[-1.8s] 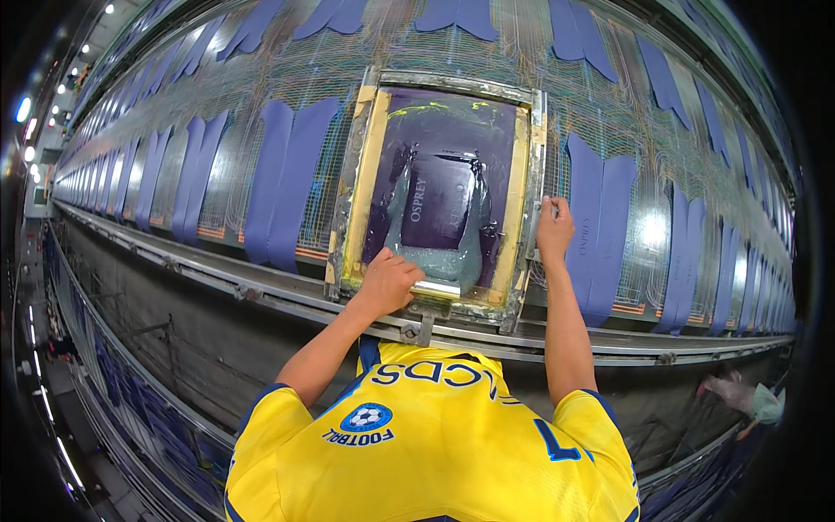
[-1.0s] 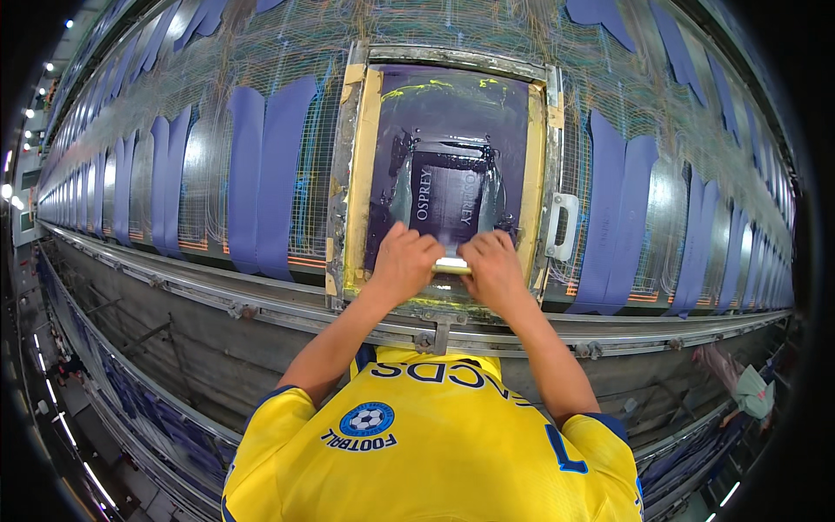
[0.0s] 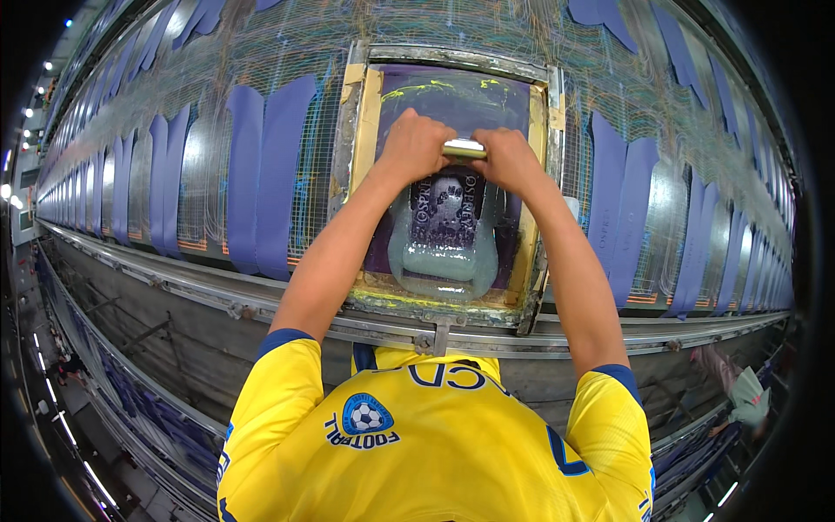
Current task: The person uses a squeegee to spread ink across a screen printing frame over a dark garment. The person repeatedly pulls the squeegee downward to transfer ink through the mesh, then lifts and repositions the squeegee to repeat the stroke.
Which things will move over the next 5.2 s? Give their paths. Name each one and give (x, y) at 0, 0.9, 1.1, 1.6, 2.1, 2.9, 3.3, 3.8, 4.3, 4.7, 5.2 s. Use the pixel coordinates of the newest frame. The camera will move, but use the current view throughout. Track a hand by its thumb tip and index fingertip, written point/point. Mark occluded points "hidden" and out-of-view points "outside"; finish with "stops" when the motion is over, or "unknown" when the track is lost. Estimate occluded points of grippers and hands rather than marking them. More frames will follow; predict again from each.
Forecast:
metal-handled squeegee: (462, 149) (434, 281) (459, 284) (472, 281) (448, 293) (484, 256) (485, 243) (494, 160) (476, 293) (470, 276) (467, 278)
screen printing frame: (451, 183) (434, 194) (464, 204) (485, 206) (458, 189) (473, 197) (473, 197) (473, 197) (473, 197) (467, 187) (458, 192)
left hand: (451, 156)/(444, 145) (411, 284)/(419, 271) (434, 288)/(446, 277) (464, 290)/(468, 282) (428, 299)/(437, 289) (461, 258)/(467, 252) (462, 241)/(467, 237) (479, 170)/(475, 159) (454, 300)/(462, 289) (450, 288)/(459, 276) (440, 284)/(464, 276)
right hand: (474, 162)/(477, 148) (564, 196)/(568, 201) (592, 213)/(592, 221) (593, 217)/(593, 219) (577, 199)/(577, 202) (508, 264)/(503, 252) (508, 250)/(502, 236) (510, 174)/(514, 165) (517, 279)/(530, 256) (597, 213)/(600, 219) (606, 213)/(609, 224)

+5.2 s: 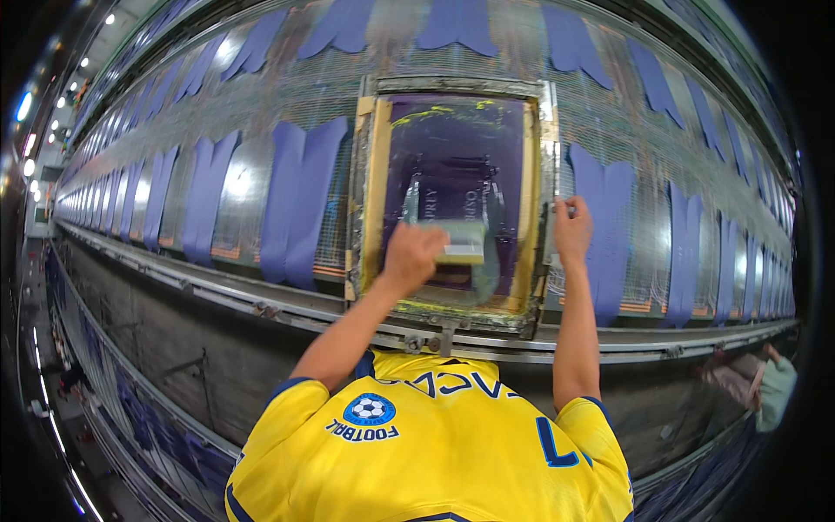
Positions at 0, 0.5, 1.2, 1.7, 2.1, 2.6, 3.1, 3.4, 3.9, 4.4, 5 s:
metal-handled squeegee: (449, 243) (479, 272) (484, 258) (485, 253) (481, 252) (482, 251) (484, 258) (490, 258) (473, 246) (476, 242) (489, 177)
screen printing frame: (451, 204) (480, 209) (520, 196) (532, 187) (530, 185) (534, 182) (489, 207) (474, 212) (476, 215) (477, 209) (480, 205)
left hand: (428, 248)/(446, 240) (465, 276)/(475, 265) (478, 260)/(485, 252) (484, 256)/(484, 245) (478, 251)/(481, 243) (481, 251)/(480, 243) (466, 259)/(482, 250) (486, 252)/(493, 255) (463, 260)/(456, 254) (475, 259)/(463, 254) (480, 181)/(481, 175)
right hand: (559, 198)/(565, 209) (575, 213)/(575, 219) (564, 206)/(566, 207) (564, 203)/(564, 204) (560, 203)/(562, 204) (565, 201)/(566, 202) (567, 206)/(568, 211) (560, 208)/(561, 212) (563, 209)/(563, 216) (565, 205)/(567, 210) (500, 187)/(505, 179)

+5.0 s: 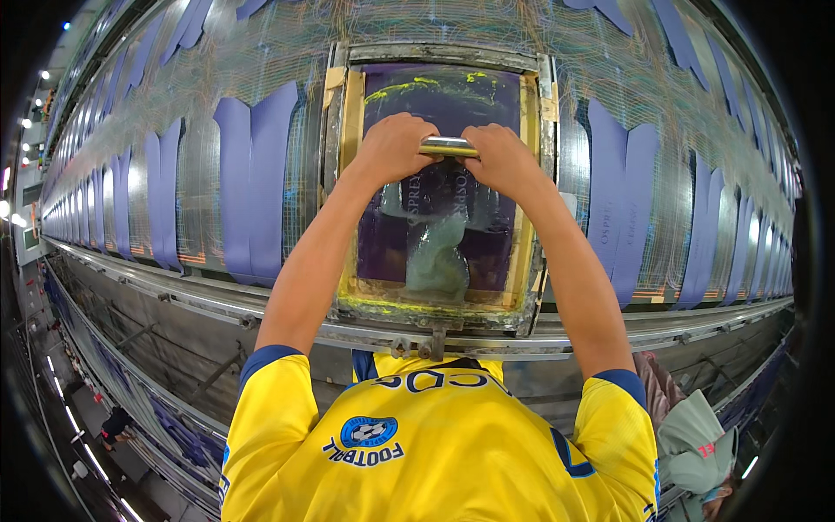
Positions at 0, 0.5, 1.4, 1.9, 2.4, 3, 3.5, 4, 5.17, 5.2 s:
metal-handled squeegee: (446, 146) (444, 233) (449, 185) (450, 160) (445, 262) (451, 156) (438, 257) (448, 265) (375, 150) (378, 138)
screen printing frame: (441, 185) (441, 185) (441, 185) (441, 185) (441, 185) (441, 185) (431, 176) (443, 169) (391, 171) (391, 171)
left hand: (433, 155)/(433, 144) (419, 243)/(420, 229) (425, 195)/(422, 184) (431, 166)/(424, 161) (414, 268)/(423, 256) (432, 162)/(425, 158) (417, 267)/(420, 252) (416, 267)/(429, 255) (361, 162)/(356, 152) (361, 154)/(357, 144)
right hand: (465, 160)/(471, 147) (469, 246)/(467, 234) (470, 192)/(472, 184) (472, 168)/(469, 154) (469, 272)/(465, 257) (468, 163)/(470, 151) (560, 165)/(575, 160) (585, 166)/(586, 174) (409, 149)/(422, 130) (395, 151)/(408, 131)

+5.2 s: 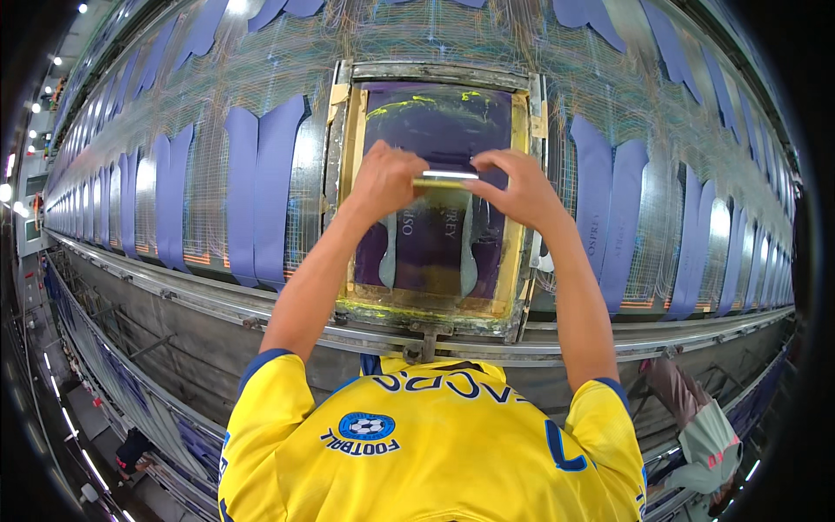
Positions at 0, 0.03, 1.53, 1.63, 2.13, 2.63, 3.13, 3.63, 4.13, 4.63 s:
metal-handled squeegee: (441, 177) (445, 168) (436, 224) (440, 183) (437, 178) (434, 236) (442, 154) (420, 268) (440, 322) (443, 193)
left hand: (423, 186)/(421, 177) (424, 178)/(422, 169) (411, 226)/(413, 222) (419, 185)/(415, 179) (419, 184)/(416, 178) (413, 236)/(411, 233) (429, 161)/(423, 153) (409, 274)/(409, 261) (423, 322)/(428, 312) (431, 200)/(429, 189)
right hand: (476, 182)/(485, 166) (464, 183)/(473, 165) (457, 238)/(457, 224) (459, 196)/(460, 181) (454, 189)/(455, 176) (456, 247)/(454, 231) (457, 163)/(462, 151) (438, 267)/(453, 238) (578, 210)/(579, 221) (570, 212)/(573, 225)

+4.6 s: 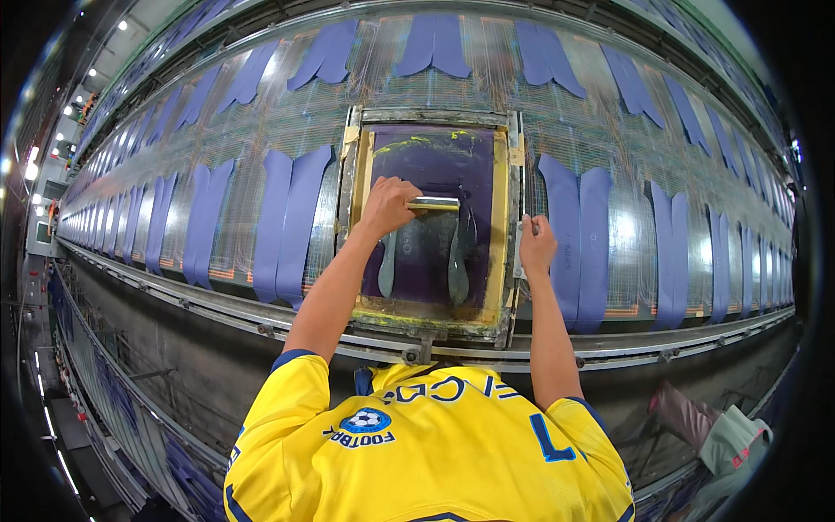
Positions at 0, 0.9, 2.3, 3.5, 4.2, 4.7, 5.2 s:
metal-handled squeegee: (427, 204) (390, 248) (433, 257) (440, 185) (424, 271) (418, 255) (414, 287)
screen printing frame: (429, 222) (440, 216) (423, 203) (423, 203) (428, 221) (426, 211) (429, 218)
left hand: (418, 209)/(417, 201) (392, 261)/(380, 260) (417, 257)/(419, 253) (432, 192)/(427, 183) (404, 272)/(411, 265) (410, 261)/(411, 249) (402, 293)/(402, 281)
right hand: (526, 216)/(531, 229) (531, 206)/(535, 216) (447, 268)/(447, 253) (449, 193)/(451, 183) (523, 211)/(530, 214) (515, 208)/(520, 213) (518, 205)/(523, 212)

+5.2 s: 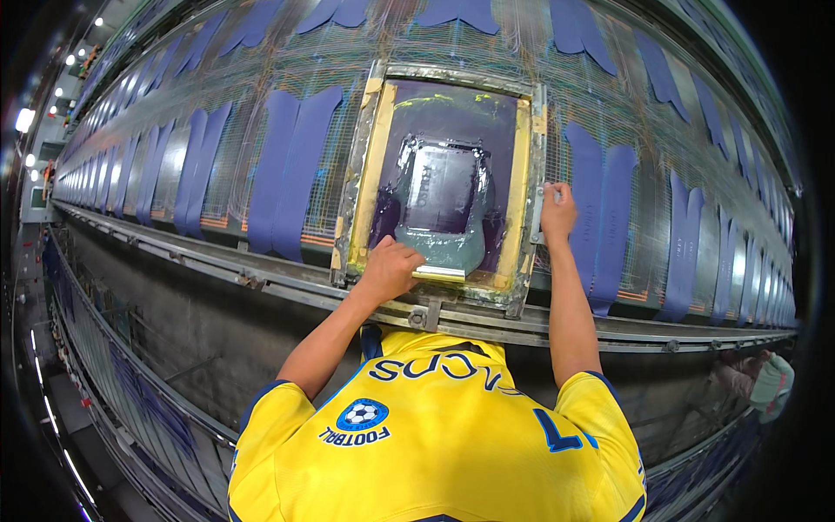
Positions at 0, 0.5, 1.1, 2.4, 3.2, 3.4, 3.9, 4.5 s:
metal-handled squeegee: (431, 273) (450, 149) (454, 169) (448, 162) (455, 155) (453, 149) (444, 254) (448, 261)
screen printing frame: (444, 188) (444, 191) (444, 191) (444, 191) (444, 191) (444, 191) (444, 191) (465, 201)
left hand: (417, 279)/(418, 266) (436, 156)/(435, 146) (439, 177)/(438, 163) (440, 171)/(434, 162) (440, 163)/(439, 152) (441, 157)/(438, 147) (422, 259)/(430, 246) (423, 265)/(429, 254)
right hand: (548, 184)/(551, 191) (458, 161)/(468, 146) (471, 181)/(469, 167) (462, 175)/(464, 164) (470, 167)/(470, 154) (466, 159)/(468, 148) (448, 267)/(454, 243) (575, 190)/(578, 203)

